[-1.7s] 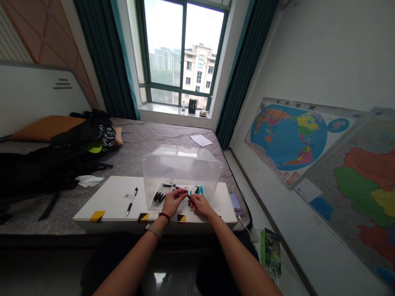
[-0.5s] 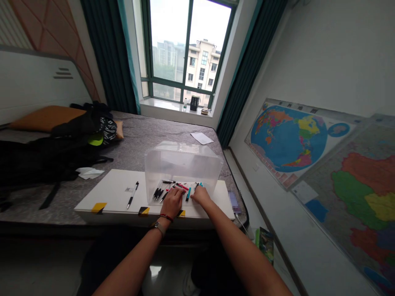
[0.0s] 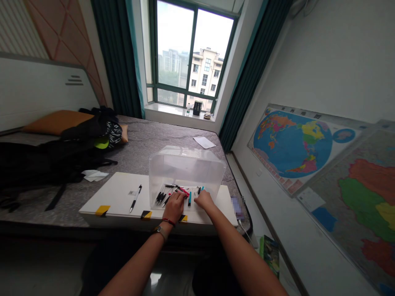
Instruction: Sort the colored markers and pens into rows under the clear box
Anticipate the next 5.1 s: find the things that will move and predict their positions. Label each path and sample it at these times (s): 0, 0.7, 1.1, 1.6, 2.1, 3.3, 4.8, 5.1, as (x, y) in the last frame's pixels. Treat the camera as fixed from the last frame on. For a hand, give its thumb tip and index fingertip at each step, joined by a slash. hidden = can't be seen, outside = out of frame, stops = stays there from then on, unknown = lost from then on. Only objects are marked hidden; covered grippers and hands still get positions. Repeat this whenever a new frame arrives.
black pen: (181, 194) (182, 193) (182, 194) (184, 192) (183, 194) (184, 193) (186, 203) (185, 203)
left hand: (184, 198)/(188, 195) (182, 197)/(186, 187) (182, 198)/(187, 190) (181, 199)/(187, 190) (181, 199)/(187, 190) (184, 198)/(184, 191) (189, 202)/(186, 207) (189, 202)/(186, 207)

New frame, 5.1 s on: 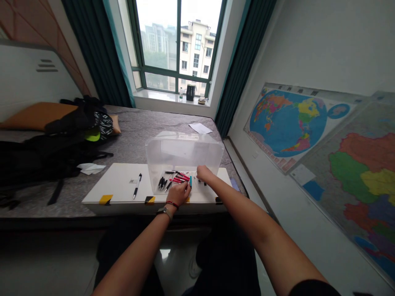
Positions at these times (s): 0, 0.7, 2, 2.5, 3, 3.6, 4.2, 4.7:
right hand: (197, 176)/(197, 175) (200, 173)/(197, 172) (191, 185)/(189, 182) (197, 184)/(194, 181) (197, 183)/(194, 183) (197, 184)/(194, 183) (197, 184)/(194, 184) (200, 174)/(197, 172)

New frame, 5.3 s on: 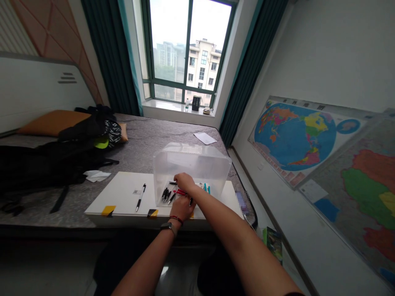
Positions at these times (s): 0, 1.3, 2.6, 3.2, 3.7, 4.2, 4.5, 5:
right hand: (179, 181)/(175, 181) (202, 183)/(199, 180) (203, 183)/(200, 183) (196, 186)/(196, 185) (198, 194)/(194, 195) (194, 192)/(196, 193) (193, 189)/(197, 195) (195, 192)/(197, 198)

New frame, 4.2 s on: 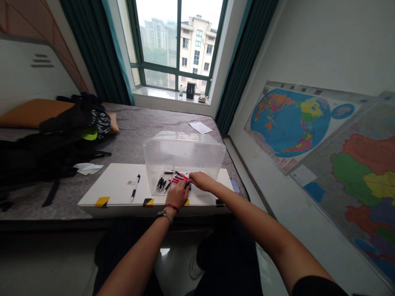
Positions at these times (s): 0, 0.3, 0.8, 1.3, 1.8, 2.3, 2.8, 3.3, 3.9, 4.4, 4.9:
right hand: (189, 181)/(190, 181) (188, 178)/(192, 183) (189, 181)/(192, 186) (192, 181)/(190, 192) (192, 185)/(193, 191) (194, 181)/(192, 185) (192, 180)/(191, 180) (192, 173)/(191, 174) (185, 172)/(185, 173) (187, 177)/(187, 177) (196, 181)/(196, 179)

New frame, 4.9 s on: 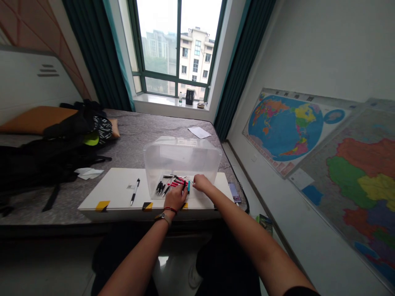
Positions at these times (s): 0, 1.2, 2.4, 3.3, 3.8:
right hand: (195, 185)/(195, 183) (196, 178)/(192, 174) (187, 171)/(186, 177) (186, 173)/(185, 174) (185, 172)/(184, 174)

